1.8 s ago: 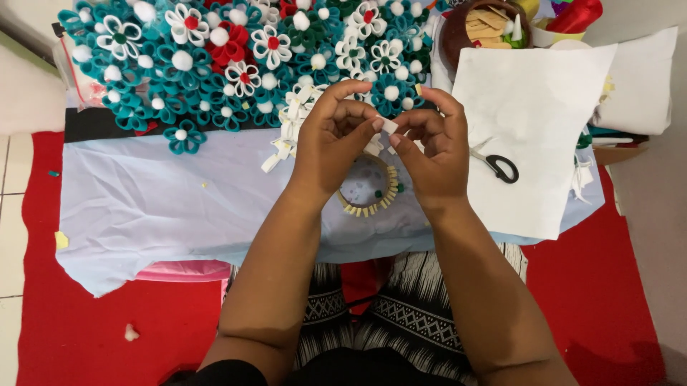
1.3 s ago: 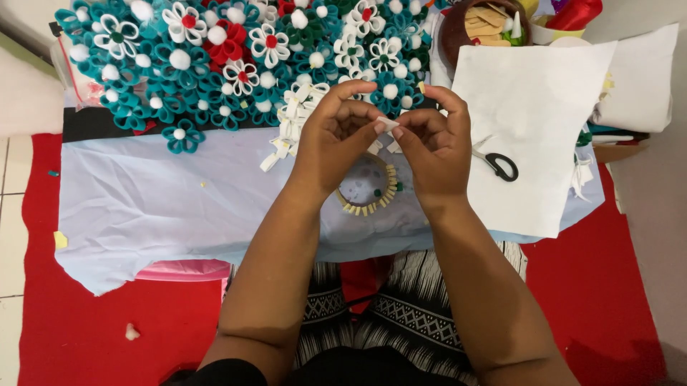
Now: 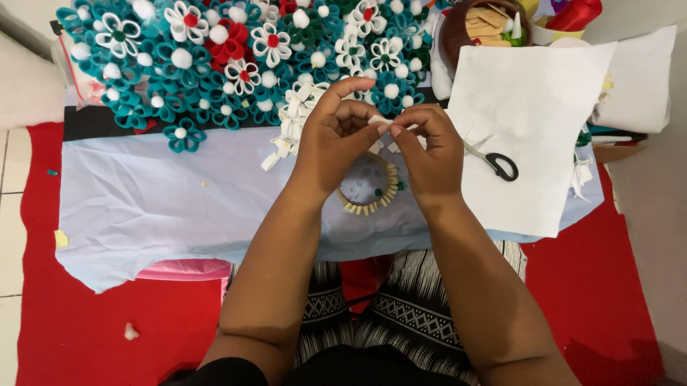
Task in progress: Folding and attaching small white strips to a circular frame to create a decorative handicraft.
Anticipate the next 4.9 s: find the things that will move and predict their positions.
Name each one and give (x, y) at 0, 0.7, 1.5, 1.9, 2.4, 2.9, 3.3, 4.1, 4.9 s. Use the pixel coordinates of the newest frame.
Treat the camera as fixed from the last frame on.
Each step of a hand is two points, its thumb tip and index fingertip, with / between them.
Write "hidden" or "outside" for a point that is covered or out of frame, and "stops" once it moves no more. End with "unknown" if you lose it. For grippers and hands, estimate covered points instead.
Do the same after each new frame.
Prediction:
right hand: (395, 125)/(395, 127) (399, 125)/(396, 124) (394, 128)/(391, 124) (394, 127)/(394, 125) (396, 124)/(398, 121) (409, 124)/(410, 127) (401, 125)/(402, 128) (401, 125)/(400, 126) (391, 120)/(396, 102)

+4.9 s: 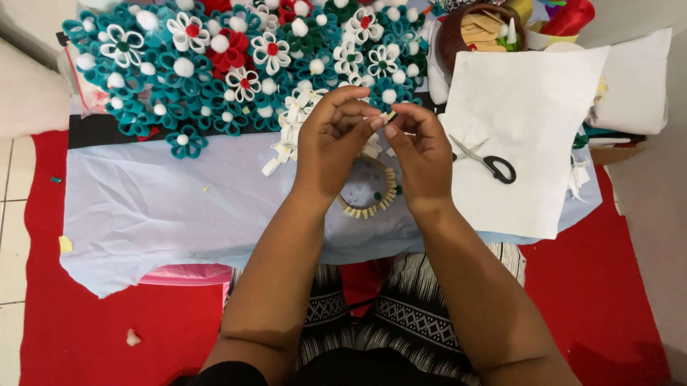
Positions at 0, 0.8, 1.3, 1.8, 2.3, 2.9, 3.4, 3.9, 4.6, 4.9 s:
left hand: (377, 121)/(366, 92) (381, 121)/(375, 92) (385, 124)/(378, 94) (384, 123)/(377, 94) (380, 123)/(375, 95) (379, 124)/(371, 97) (381, 128)/(375, 101) (387, 129)/(376, 103) (390, 136)/(384, 109) (386, 127)/(378, 102)
right hand: (388, 126)/(393, 109) (406, 125)/(404, 127) (397, 125)/(395, 124) (393, 123)/(392, 113) (385, 128)/(386, 129) (393, 130)/(387, 130) (396, 130)/(388, 134) (401, 129)/(397, 131) (399, 127)/(395, 125) (394, 129)/(392, 119)

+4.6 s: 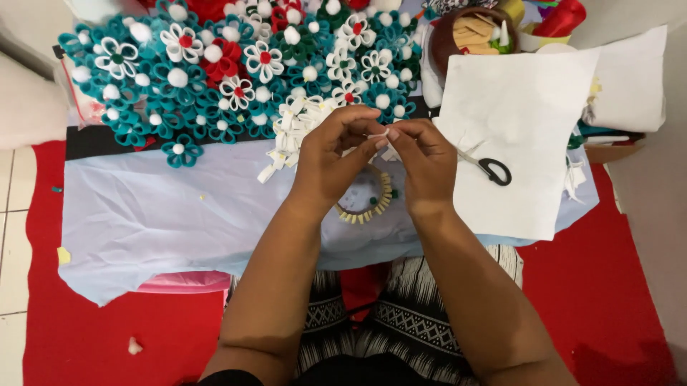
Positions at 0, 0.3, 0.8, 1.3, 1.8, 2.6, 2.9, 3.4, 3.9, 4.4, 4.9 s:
small white felt strip: (383, 134) (385, 129) (384, 134) (384, 136) (384, 147) (310, 108) hidden hidden hidden hidden hidden
left hand: (384, 141)/(377, 115) (380, 132)/(371, 108) (383, 135)/(376, 113) (381, 136)/(379, 112) (391, 149)/(391, 116) (322, 112)/(320, 96) (371, 162)/(390, 159) (376, 175)/(386, 167) (373, 164)/(378, 160) (372, 155)/(383, 141) (373, 154)/(383, 140)
right hand: (393, 132)/(389, 130) (388, 135)/(385, 124) (386, 139)/(385, 136) (394, 137)/(386, 139) (395, 148)/(394, 141) (395, 180)/(394, 185) (392, 176)/(397, 187) (398, 166)/(396, 176) (414, 145)/(412, 105) (407, 142)/(413, 103) (407, 133)/(405, 102)

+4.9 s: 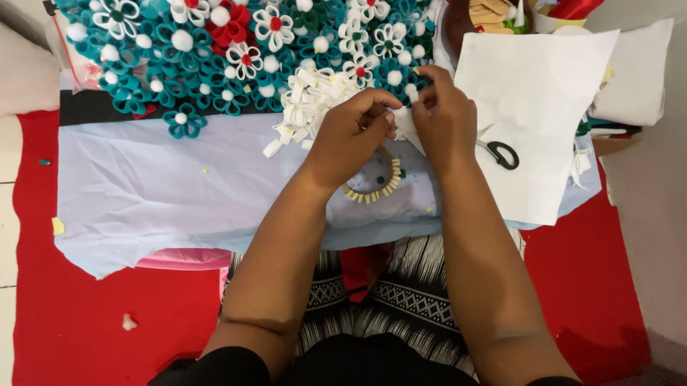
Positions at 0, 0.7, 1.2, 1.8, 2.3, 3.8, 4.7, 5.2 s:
small white felt strip: (412, 94) (399, 102) (399, 104) (394, 106) (390, 114) (396, 107) stops
small yellow tape piece: (416, 70) (436, 80) (442, 75) (403, 102) hidden hidden hidden hidden
left hand: (387, 124)/(400, 109) (391, 114)/(384, 81) (393, 111)/(385, 81) (386, 107)/(381, 73) (384, 114)/(379, 70) (398, 113)/(394, 74) (394, 114)/(400, 77) (395, 115)/(401, 77)
right hand: (421, 105)/(422, 70) (398, 110)/(435, 80) (400, 108)/(443, 75) (401, 112)/(406, 104) (404, 112)/(400, 118) (408, 108)/(406, 100) (405, 111)/(404, 105) (405, 107)/(403, 109)

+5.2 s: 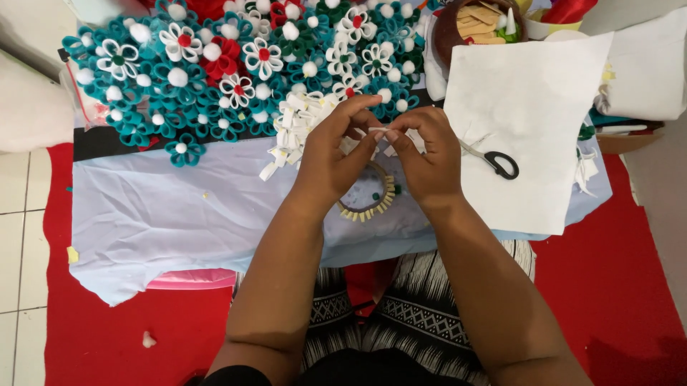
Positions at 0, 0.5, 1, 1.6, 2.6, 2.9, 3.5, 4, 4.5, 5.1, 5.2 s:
small white felt strip: (379, 131) (322, 103) hidden hidden hidden hidden hidden hidden hidden hidden hidden
small yellow tape piece: hidden hidden hidden hidden (424, 94) (421, 98) (414, 106) (436, 86) (420, 86) hidden hidden
left hand: (379, 134)/(380, 99) (335, 109)/(325, 83) (372, 164)/(390, 156) (372, 163)/(385, 161) (380, 143)/(392, 132) (368, 132)/(380, 122) (383, 137)/(374, 106) (378, 136)/(367, 103) (380, 144)/(374, 97) (372, 139)/(360, 91) (372, 140)/(358, 91)
right hand: (388, 126)/(386, 128) (398, 148)/(398, 148) (395, 171)/(395, 178) (397, 175)/(400, 181) (423, 129)/(422, 96) (406, 160)/(393, 114) (387, 140)/(416, 107) (383, 132)/(438, 87) (381, 137)/(420, 87) (392, 144)/(398, 126) (392, 143)/(395, 138)

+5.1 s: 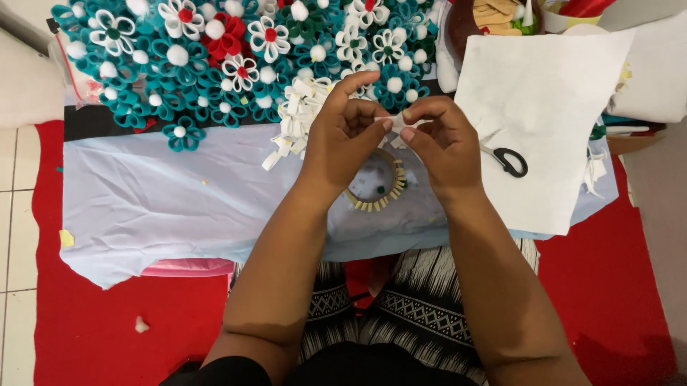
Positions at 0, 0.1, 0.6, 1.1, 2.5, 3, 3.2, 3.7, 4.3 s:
small yellow tape piece: hidden hidden hidden hidden hidden hidden (426, 109) (430, 97) (421, 74)
left hand: (388, 128)/(377, 76) (387, 128)/(375, 75) (390, 135)/(378, 76) (382, 126)/(372, 77) (350, 99)/(338, 67) (386, 145)/(389, 145) (384, 143)/(393, 141) (384, 142)/(396, 136) (389, 131)/(389, 95)
right hand: (407, 134)/(415, 114) (407, 133)/(411, 127) (401, 133)/(405, 131) (404, 129)/(412, 125) (402, 160)/(402, 157) (411, 150)/(408, 155) (423, 133)/(426, 116) (424, 134)/(431, 104) (402, 145)/(422, 77)

